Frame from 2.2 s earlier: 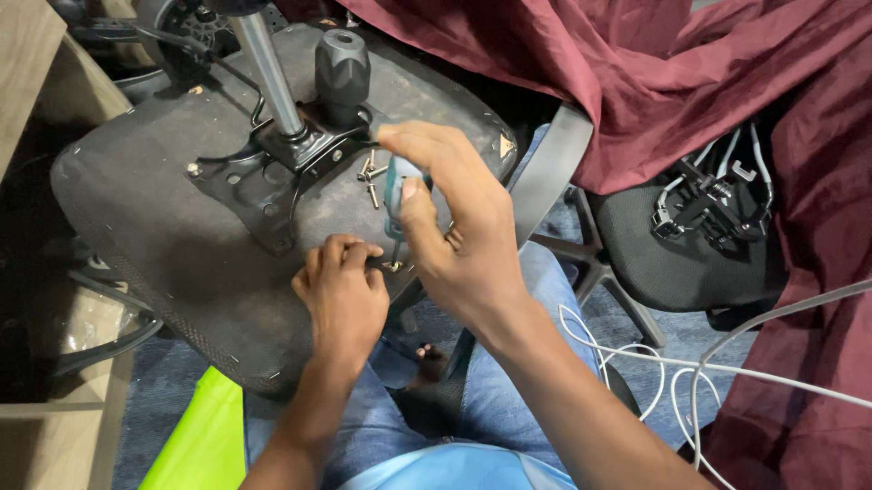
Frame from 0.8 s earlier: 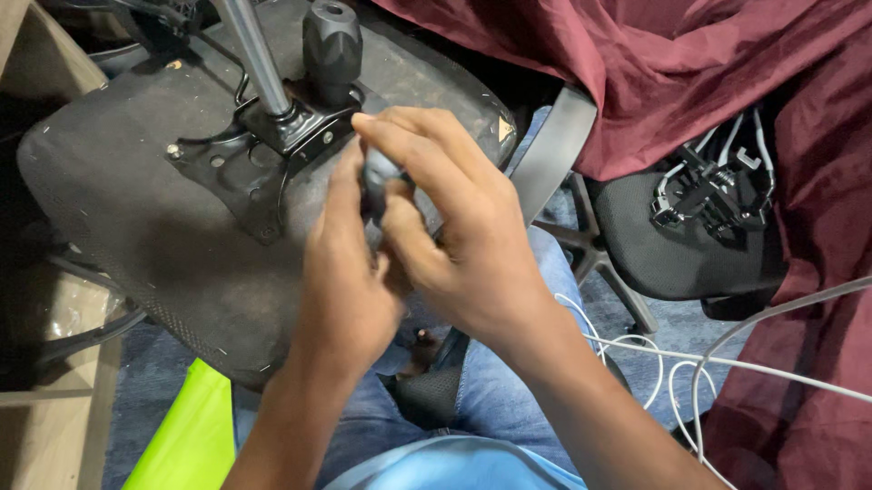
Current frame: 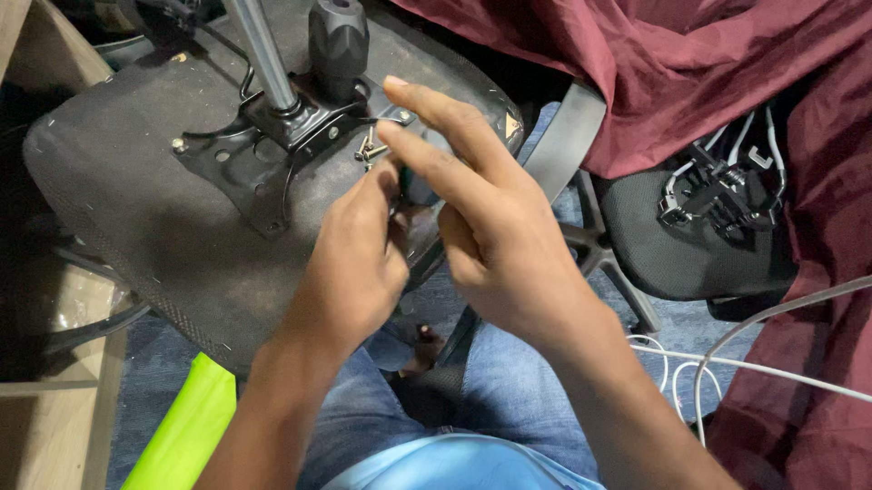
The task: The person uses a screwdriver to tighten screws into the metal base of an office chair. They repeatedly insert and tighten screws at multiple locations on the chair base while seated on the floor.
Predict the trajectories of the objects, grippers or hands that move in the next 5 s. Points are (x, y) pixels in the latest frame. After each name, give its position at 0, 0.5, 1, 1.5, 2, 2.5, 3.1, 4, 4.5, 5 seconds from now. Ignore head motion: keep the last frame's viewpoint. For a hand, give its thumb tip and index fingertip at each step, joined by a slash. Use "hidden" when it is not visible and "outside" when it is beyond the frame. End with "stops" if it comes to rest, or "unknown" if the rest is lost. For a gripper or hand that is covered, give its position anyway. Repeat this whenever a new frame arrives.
teal and grey screwdriver: (417, 184) (412, 198) (413, 186) (414, 188) (414, 201) (407, 198) (412, 191) (403, 192) (407, 201) (419, 194)
left hand: (393, 224)/(411, 175) (427, 220)/(397, 152) (404, 220)/(413, 160) (415, 221)/(413, 147) (425, 246)/(416, 160) (416, 233)/(414, 160) (426, 208)/(405, 145) (416, 220)/(402, 151) (414, 247)/(396, 159) (420, 239)/(396, 141)
right hand: (462, 210)/(385, 125) (397, 215)/(383, 154) (413, 215)/(385, 168) (414, 205)/(394, 143) (406, 217)/(405, 151) (404, 217)/(413, 154) (420, 210)/(395, 151) (411, 217)/(374, 160) (405, 228)/(386, 137) (392, 215)/(414, 148)

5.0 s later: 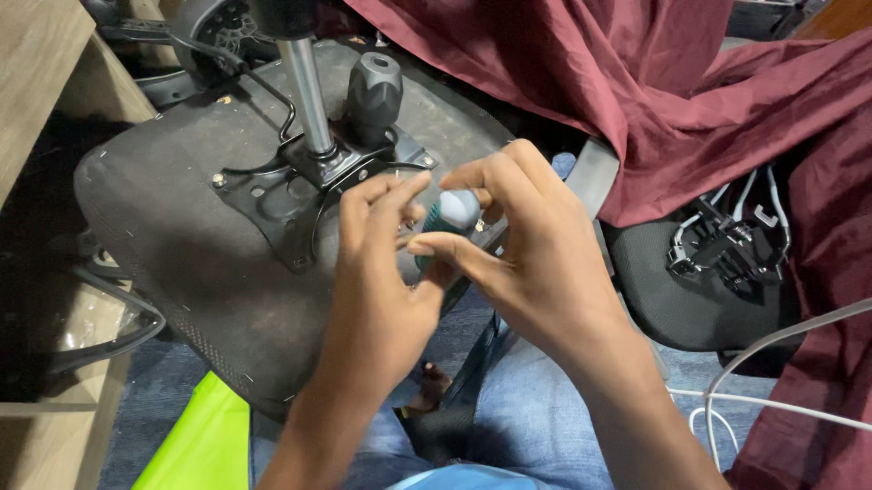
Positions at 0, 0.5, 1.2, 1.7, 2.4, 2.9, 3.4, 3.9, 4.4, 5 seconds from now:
teal and grey screwdriver: (446, 223) (443, 235) (441, 208) (449, 211) (426, 211) (423, 229) (442, 213) (411, 233) (421, 216) (439, 212)
left hand: (442, 264)/(426, 175) (453, 230)/(430, 182) (440, 239)/(437, 167) (437, 248)/(441, 187) (453, 248)/(436, 178) (450, 244)/(426, 171) (421, 253)/(435, 180) (425, 240)/(417, 191) (426, 248)/(412, 201) (457, 249)/(434, 169)
right hand: (421, 242)/(444, 183) (423, 220)/(427, 158) (455, 214)/(441, 147) (447, 215)/(447, 160) (427, 232)/(437, 172) (427, 223)/(425, 173) (433, 229)/(430, 173) (423, 263)/(399, 194) (411, 252)/(418, 186) (430, 214)/(438, 157)

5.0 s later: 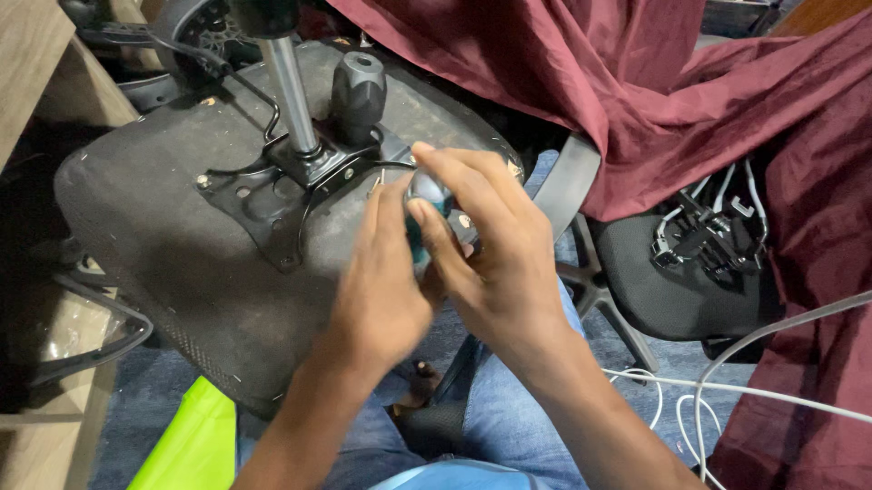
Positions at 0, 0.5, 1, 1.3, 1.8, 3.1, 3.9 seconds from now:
teal and grey screwdriver: (424, 211) (442, 217) (421, 205) (415, 209) (433, 205) (418, 211) (406, 226)
left hand: (444, 248)/(418, 169) (466, 263)/(432, 172) (445, 233)/(417, 161) (429, 221)/(414, 158) (441, 248)/(428, 165) (428, 236)/(402, 182) (426, 228)/(411, 190)
right hand: (414, 213)/(420, 156) (421, 212)/(433, 139) (419, 214)/(417, 148) (407, 224)/(399, 157) (435, 205)/(429, 142) (404, 218)/(405, 161) (410, 231)/(390, 165)

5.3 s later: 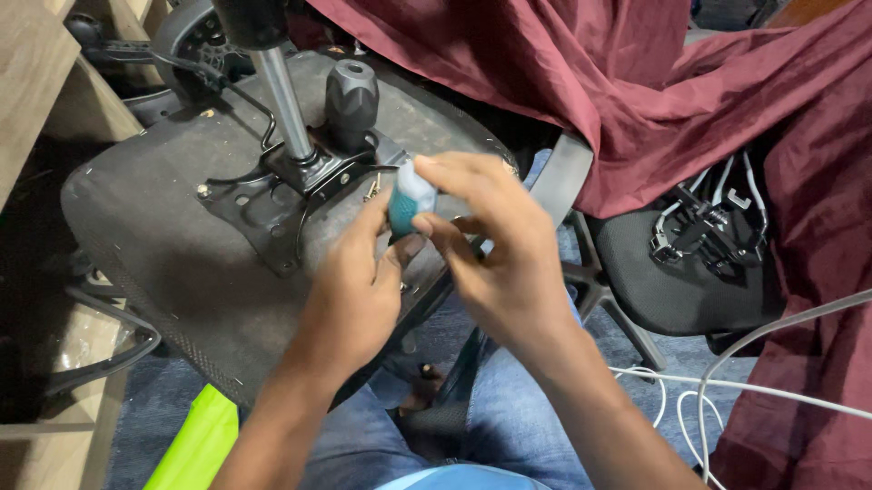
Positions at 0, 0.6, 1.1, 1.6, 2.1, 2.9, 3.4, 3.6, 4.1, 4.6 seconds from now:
teal and grey screwdriver: (407, 203) (429, 213) (410, 213) (414, 207) (411, 204) (417, 227) (416, 193) (408, 203) (390, 178) (408, 176)
left hand: (409, 240)/(407, 182) (432, 249)/(421, 170) (403, 249)/(418, 185) (417, 227)/(393, 178) (431, 212)/(407, 154) (435, 240)/(431, 196) (418, 222)/(396, 158) (441, 227)/(402, 128) (426, 207)/(380, 131) (408, 212)/(401, 137)
right hand: (412, 229)/(420, 161) (393, 215)/(418, 166) (406, 210)/(399, 161) (397, 207)/(399, 151) (416, 194)/(415, 137) (411, 196)/(433, 101) (400, 204)/(409, 134) (408, 193)/(410, 138) (376, 219)/(410, 116) (406, 200)/(417, 115)

